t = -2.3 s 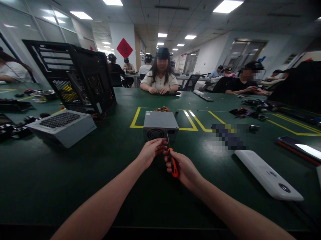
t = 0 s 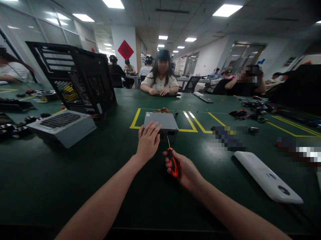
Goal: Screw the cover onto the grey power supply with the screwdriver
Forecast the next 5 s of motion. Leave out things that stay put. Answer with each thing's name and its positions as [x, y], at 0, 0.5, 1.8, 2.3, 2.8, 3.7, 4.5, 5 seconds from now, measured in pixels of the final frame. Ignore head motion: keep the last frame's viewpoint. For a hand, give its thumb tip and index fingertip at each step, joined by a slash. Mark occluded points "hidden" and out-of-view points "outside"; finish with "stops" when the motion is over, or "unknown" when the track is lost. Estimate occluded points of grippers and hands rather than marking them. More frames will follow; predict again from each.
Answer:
left hand: [159, 136]/[164, 128] [153, 136]/[159, 129] [162, 134]/[162, 137] [157, 133]/[162, 126] stops
right hand: [172, 151]/[167, 153] [169, 154]/[165, 155] [166, 152]/[165, 154] [167, 153]/[165, 155] [166, 154]/[163, 157] [168, 154]/[163, 156] stops

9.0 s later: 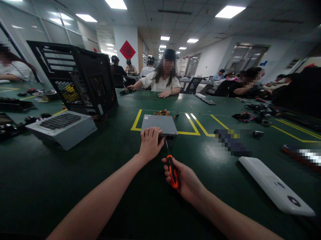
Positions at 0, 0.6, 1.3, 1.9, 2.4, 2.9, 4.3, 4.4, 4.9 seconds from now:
right hand: [172, 158]/[166, 160] [171, 158]/[169, 161] [172, 158]/[166, 161] [171, 158]/[170, 160] [171, 158]/[168, 161] [172, 159]/[166, 160] [172, 161]/[171, 158] [171, 167]/[174, 155] [176, 160]/[172, 168]

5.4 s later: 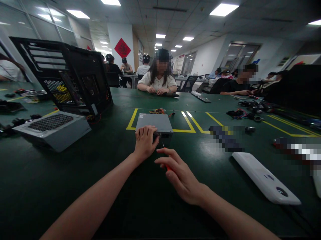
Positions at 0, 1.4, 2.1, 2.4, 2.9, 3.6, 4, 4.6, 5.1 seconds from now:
orange and black screwdriver: [168, 165] [169, 159] [172, 155] [172, 155] [172, 156] [171, 155] [171, 156] [170, 159] [169, 158]
right hand: [167, 172]/[157, 165] [169, 177]/[165, 165] [171, 167]/[167, 164] [172, 167]/[168, 164] [174, 165]/[168, 163] [174, 166]/[167, 161] [173, 167]/[166, 162] [170, 170]/[163, 165] [169, 171]/[162, 166]

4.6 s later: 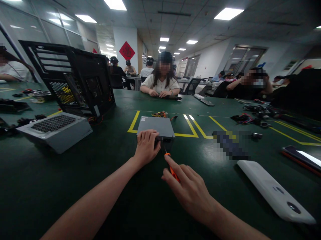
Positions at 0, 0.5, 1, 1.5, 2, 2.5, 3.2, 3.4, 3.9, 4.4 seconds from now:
orange and black screwdriver: [171, 167] [170, 165] [170, 163] [172, 161] [174, 160] [171, 165] [172, 163] [170, 164] [172, 161] [175, 160]
right hand: [170, 178]/[164, 173] [170, 180]/[163, 174] [173, 175]/[165, 170] [176, 173]/[168, 165] [174, 170]/[172, 163] [176, 176]/[167, 169] [171, 174]/[166, 167] [173, 175]/[164, 168] [173, 173]/[167, 165] [173, 172]/[170, 165]

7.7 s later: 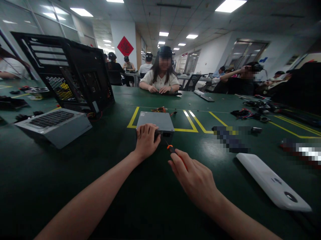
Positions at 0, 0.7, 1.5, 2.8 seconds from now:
orange and black screwdriver: [174, 153] [172, 154] [173, 154] [198, 145]
left hand: [158, 136]/[158, 129] [158, 136]/[158, 130] [159, 136]/[158, 129] [164, 148]/[162, 149]
right hand: [176, 164]/[170, 156] [175, 166]/[169, 159] [175, 165]/[169, 157] [200, 154]/[202, 147]

